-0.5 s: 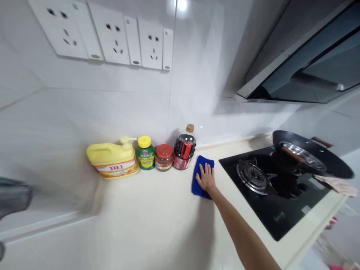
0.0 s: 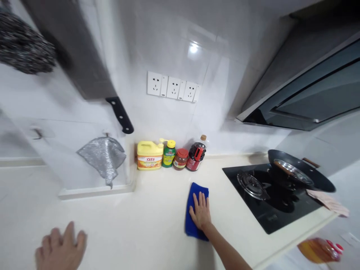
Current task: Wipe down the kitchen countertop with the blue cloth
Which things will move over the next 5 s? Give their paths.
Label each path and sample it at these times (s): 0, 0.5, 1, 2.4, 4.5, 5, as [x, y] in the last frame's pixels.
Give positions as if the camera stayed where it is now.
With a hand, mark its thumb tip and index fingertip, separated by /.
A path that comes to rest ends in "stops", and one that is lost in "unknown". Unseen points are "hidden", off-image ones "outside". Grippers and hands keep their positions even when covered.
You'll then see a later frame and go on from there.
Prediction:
blue cloth: [197, 211] [163, 250] [144, 223] [149, 240] [73, 224] [84, 243]
right hand: [190, 207]/[194, 194] [150, 254]/[159, 227] [133, 221]/[141, 201] [183, 231]/[184, 216] [190, 235]/[194, 218] [190, 231]/[193, 219]

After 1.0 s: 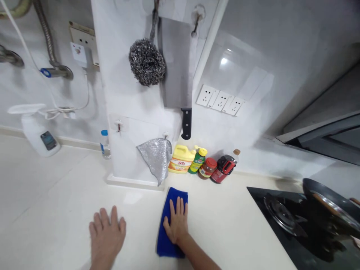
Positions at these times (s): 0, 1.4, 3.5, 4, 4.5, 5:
blue cloth: [173, 223] [179, 242] [117, 206] [125, 226] [140, 243] [145, 212]
left hand: [120, 221]/[113, 208] [167, 244]/[171, 226] [130, 207]/[135, 194] [143, 228]/[146, 210] [144, 237]/[130, 224] [154, 205]/[135, 197]
right hand: [164, 218]/[171, 200] [210, 243]/[209, 226] [216, 248]/[219, 231] stops

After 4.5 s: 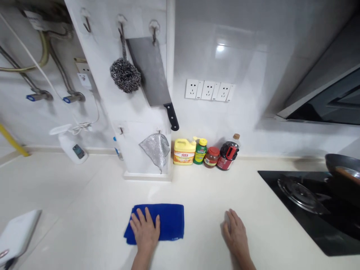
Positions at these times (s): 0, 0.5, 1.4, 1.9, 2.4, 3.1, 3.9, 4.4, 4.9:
blue cloth: [155, 223] [157, 200] [137, 215] [82, 251] outside outside [190, 241] [189, 240] [218, 247]
left hand: [157, 218]/[146, 209] [164, 194]/[147, 188] [141, 209]/[125, 201] [91, 240]/[65, 239] outside/[80, 267] [178, 266]/[166, 242] [189, 249]/[186, 226] [188, 249]/[189, 227] [219, 255]/[214, 229]

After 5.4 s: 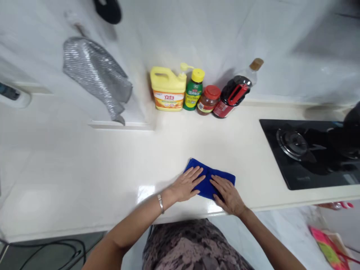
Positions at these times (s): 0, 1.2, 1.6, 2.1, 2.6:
blue cloth: [209, 181] [123, 194] [158, 193] [214, 190] [222, 188]
left hand: [199, 192]/[206, 177] [116, 203]/[117, 187] [151, 203]/[152, 188] [206, 199]/[212, 185] [216, 199]/[226, 186]
right hand: [215, 196]/[210, 182] [130, 212]/[124, 194] [168, 208]/[161, 192] [223, 206]/[218, 190] [227, 193]/[227, 178]

